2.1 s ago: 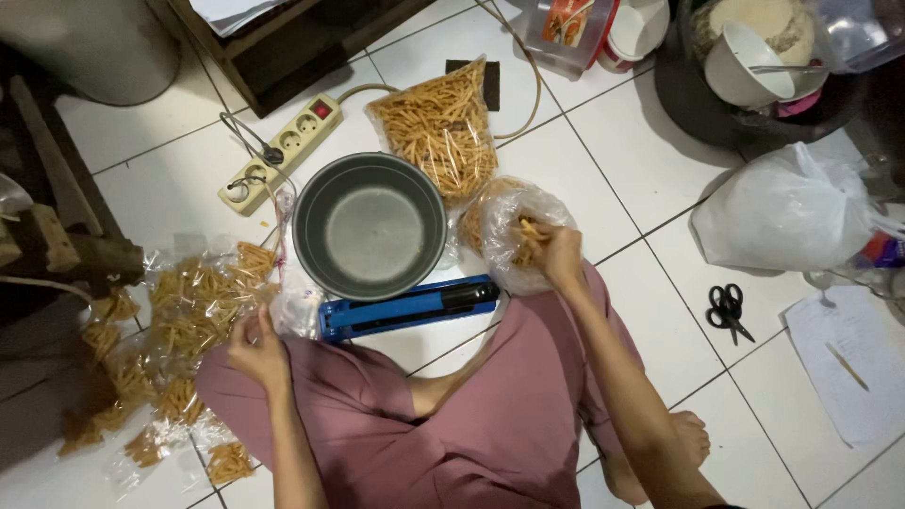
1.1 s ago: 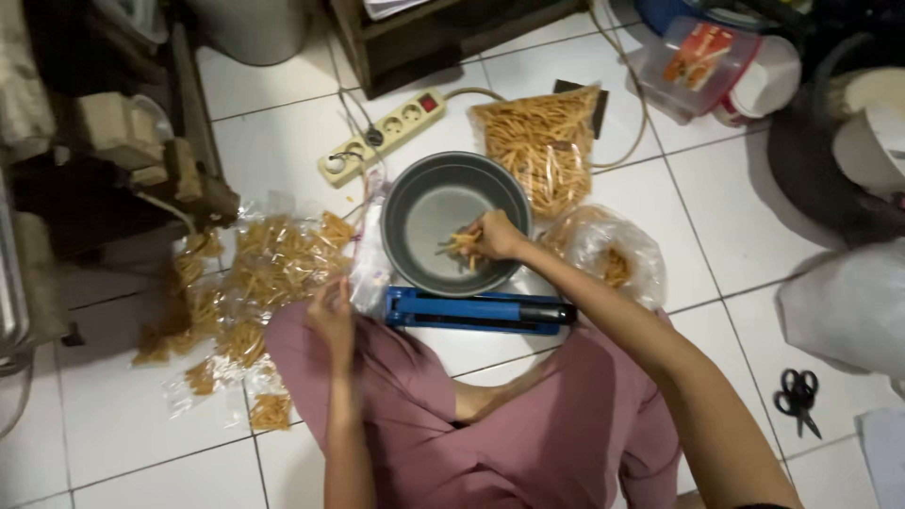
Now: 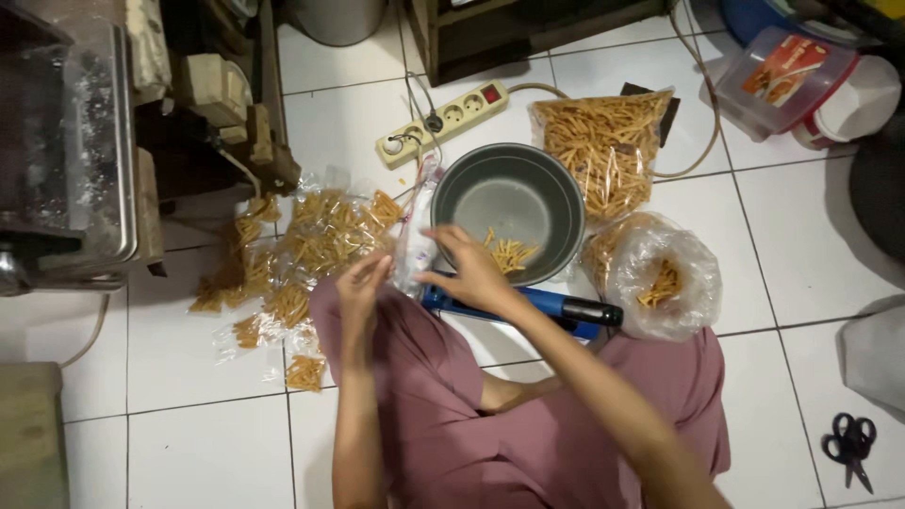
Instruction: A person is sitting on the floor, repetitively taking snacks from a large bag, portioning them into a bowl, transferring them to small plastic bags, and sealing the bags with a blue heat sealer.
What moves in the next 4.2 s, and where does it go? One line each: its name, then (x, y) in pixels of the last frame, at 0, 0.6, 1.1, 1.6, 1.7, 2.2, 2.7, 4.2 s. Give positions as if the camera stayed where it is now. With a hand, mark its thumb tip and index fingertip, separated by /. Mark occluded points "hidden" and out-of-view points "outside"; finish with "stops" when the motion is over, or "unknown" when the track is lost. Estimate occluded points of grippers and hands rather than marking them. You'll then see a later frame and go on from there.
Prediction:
small clear plastic bag: hidden (394, 262) (420, 277) (454, 270) (462, 270) (494, 271) (500, 283) (505, 297)
left hand: (389, 259)/(383, 254) (405, 276)/(391, 275) (438, 289)/(415, 293) (453, 284)/(447, 293) (455, 281)/(456, 290) (469, 272)/(470, 270) (494, 249)/(507, 245) (535, 335)/(527, 240)
right hand: (416, 281)/(420, 237) (406, 247)/(414, 235) (429, 274)/(430, 263) (457, 271)/(470, 260) (483, 266)/(480, 262) (513, 265)/(512, 263) (502, 270)/(500, 273) (528, 313)/(511, 315)

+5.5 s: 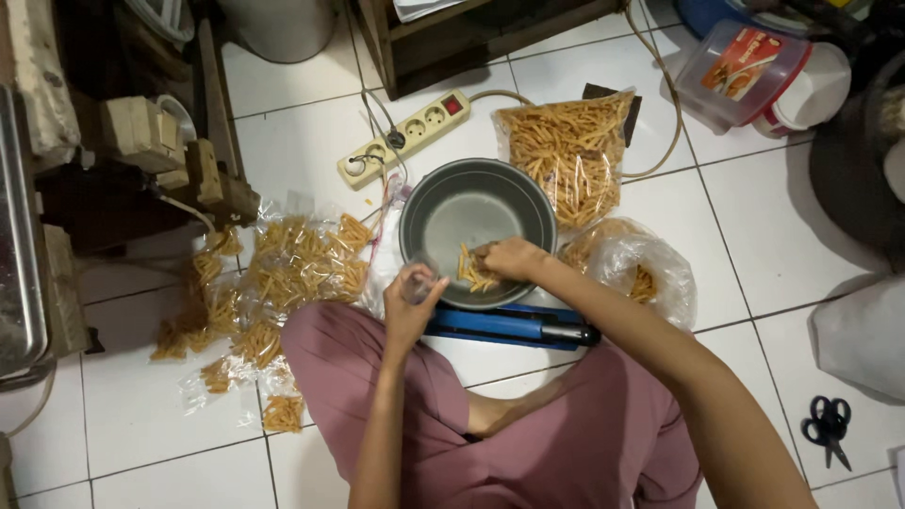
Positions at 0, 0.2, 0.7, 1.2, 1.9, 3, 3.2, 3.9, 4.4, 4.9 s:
small clear plastic bag: (417, 287) (421, 286) (458, 269) (474, 262) (474, 265) (446, 263) (449, 266) (454, 273) (450, 271) (470, 275)
left hand: (446, 282)/(429, 275) (451, 281)/(436, 276) (465, 269)/(461, 261) (490, 267)/(483, 259) (492, 269)/(488, 258) (470, 264)/(457, 243) (478, 268)/(465, 248) (479, 285)/(473, 261) (474, 281)/(468, 256) (495, 295)/(491, 267)
right hand: (497, 276)/(487, 269) (493, 272)/(493, 267) (522, 220)/(525, 206) (494, 249)/(496, 232) (493, 254)/(487, 242) (495, 269)/(502, 267) (510, 224)/(507, 223) (498, 220)/(493, 211) (488, 266)/(498, 261) (498, 248)/(496, 241)

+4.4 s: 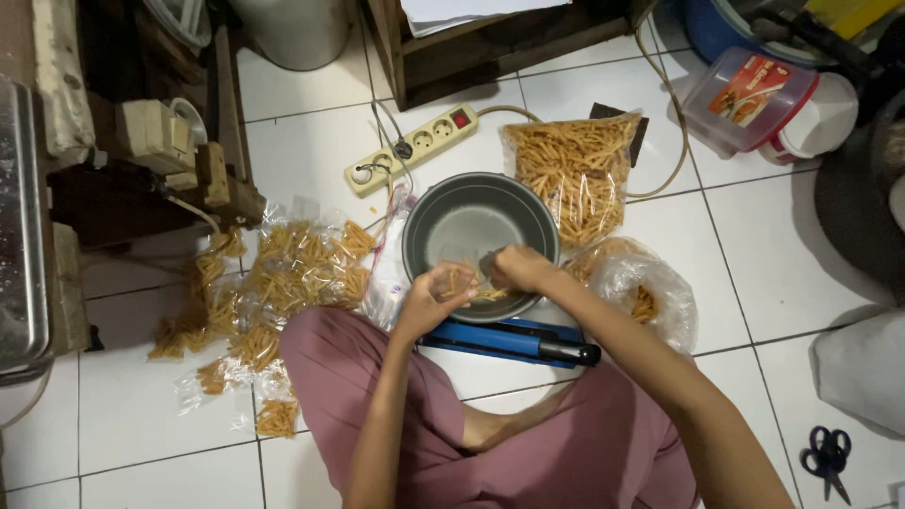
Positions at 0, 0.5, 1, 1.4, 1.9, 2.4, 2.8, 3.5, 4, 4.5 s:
small clear plastic bag: (452, 284) (472, 290) (475, 300) (452, 285) (451, 286) (467, 286) (477, 288) (474, 285) (452, 283) (454, 285)
left hand: (477, 295)/(471, 270) (497, 311)/(494, 282) (500, 329)/(503, 305) (470, 294)/(467, 266) (471, 296)/(468, 270) (487, 304)/(486, 280) (501, 308)/(495, 272) (502, 303)/(498, 278) (476, 292)/(469, 266) (480, 301)/(477, 274)
right hand: (491, 280)/(501, 276) (502, 265)/(500, 258) (472, 288)/(474, 290) (502, 261)/(498, 257) (498, 282)/(507, 275) (520, 252)/(512, 255) (494, 278)/(494, 279) (493, 280)/(486, 278) (479, 255)/(490, 246) (502, 239)/(498, 226)

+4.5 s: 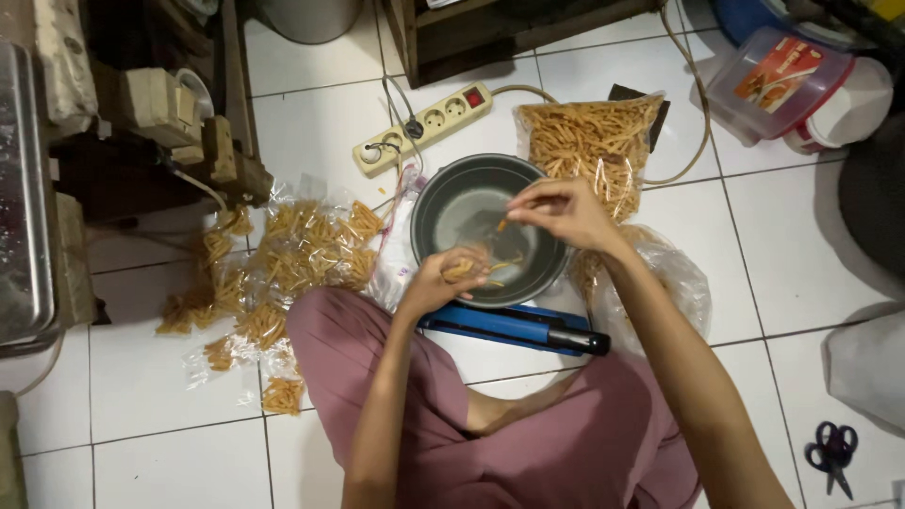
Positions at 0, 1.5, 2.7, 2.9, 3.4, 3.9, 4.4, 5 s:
small clear plastic bag: (462, 269) (461, 270) (484, 277) (483, 279) (442, 263) (439, 263) (460, 266) (480, 269)
left hand: (489, 286)/(486, 258) (485, 281)/(478, 253) (511, 302)/(505, 263) (512, 300)/(512, 273) (470, 268)/(461, 251) (465, 268)/(459, 248) (483, 273)/(477, 253) (501, 285)/(495, 258)
right hand: (514, 223)/(510, 209) (526, 251)/(526, 248) (510, 266)/(510, 258) (482, 270)/(497, 257) (488, 234)/(480, 229) (494, 262)/(499, 253) (530, 236)/(525, 224) (515, 266)/(514, 265)

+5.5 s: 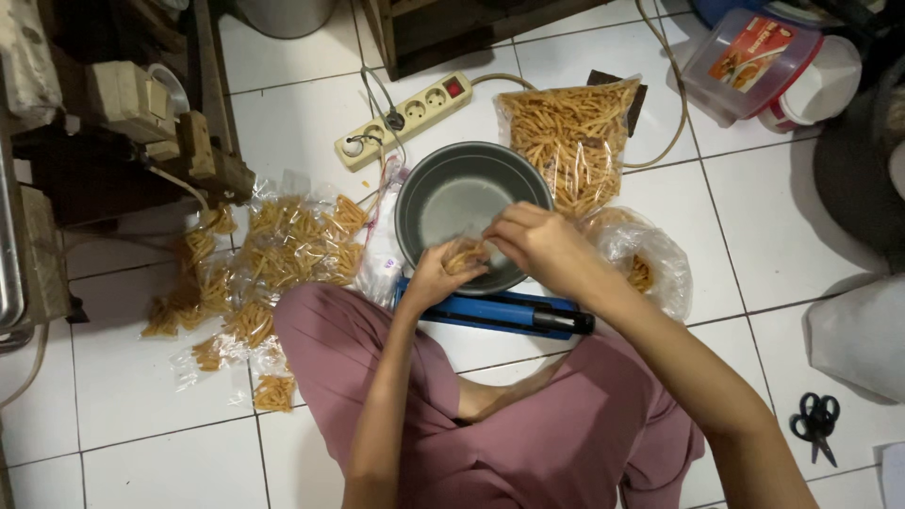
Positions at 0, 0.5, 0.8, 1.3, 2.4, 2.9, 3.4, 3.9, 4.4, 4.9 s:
small clear plastic bag: (464, 257) (466, 257) (457, 260) (431, 249) (442, 254) (430, 249) (434, 249) (461, 252) stops
left hand: (492, 272)/(487, 249) (489, 274)/(485, 254) (488, 275)/(480, 254) (455, 258)/(447, 234) (473, 265)/(467, 243) (457, 258)/(450, 235) (459, 258)/(455, 237) (487, 266)/(477, 242) stops
right hand: (494, 243)/(493, 245) (487, 250)/(484, 242) (472, 244)/(467, 227) (482, 263)/(474, 236) (464, 207)/(462, 205) (468, 266)/(468, 257) (490, 239)/(480, 223) (473, 230)/(469, 200) (472, 243)/(469, 230) (483, 234)/(479, 224)

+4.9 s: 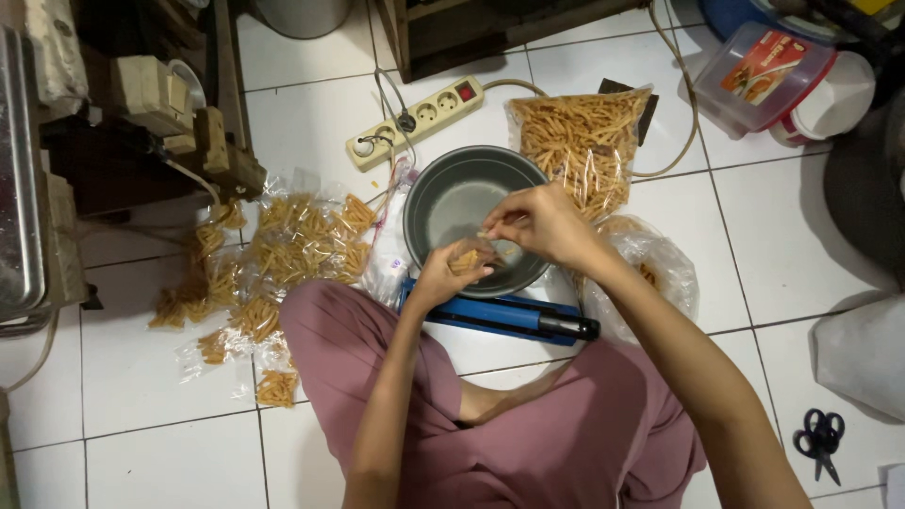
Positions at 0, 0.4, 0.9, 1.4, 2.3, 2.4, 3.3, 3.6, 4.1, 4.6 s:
small clear plastic bag: (468, 259) (473, 259) (471, 267) (441, 249) (449, 254) (453, 255) (465, 264) (446, 254) (446, 250) (453, 255)
left hand: (497, 270)/(490, 245) (501, 273)/(495, 250) (502, 286)/(496, 263) (473, 260)/(463, 239) (479, 267)/(474, 244) (483, 270)/(479, 247) (494, 283)/(488, 261) (486, 263)/(479, 246) (476, 270)/(464, 226) (481, 260)/(482, 240)
right hand: (491, 239)/(487, 230) (477, 246)/(477, 246) (481, 257)/(463, 235) (489, 254)/(489, 241) (498, 205)/(491, 196) (488, 225)/(485, 219) (477, 260)/(468, 257) (497, 239)/(498, 230) (496, 257)/(495, 254) (507, 212)/(504, 201)

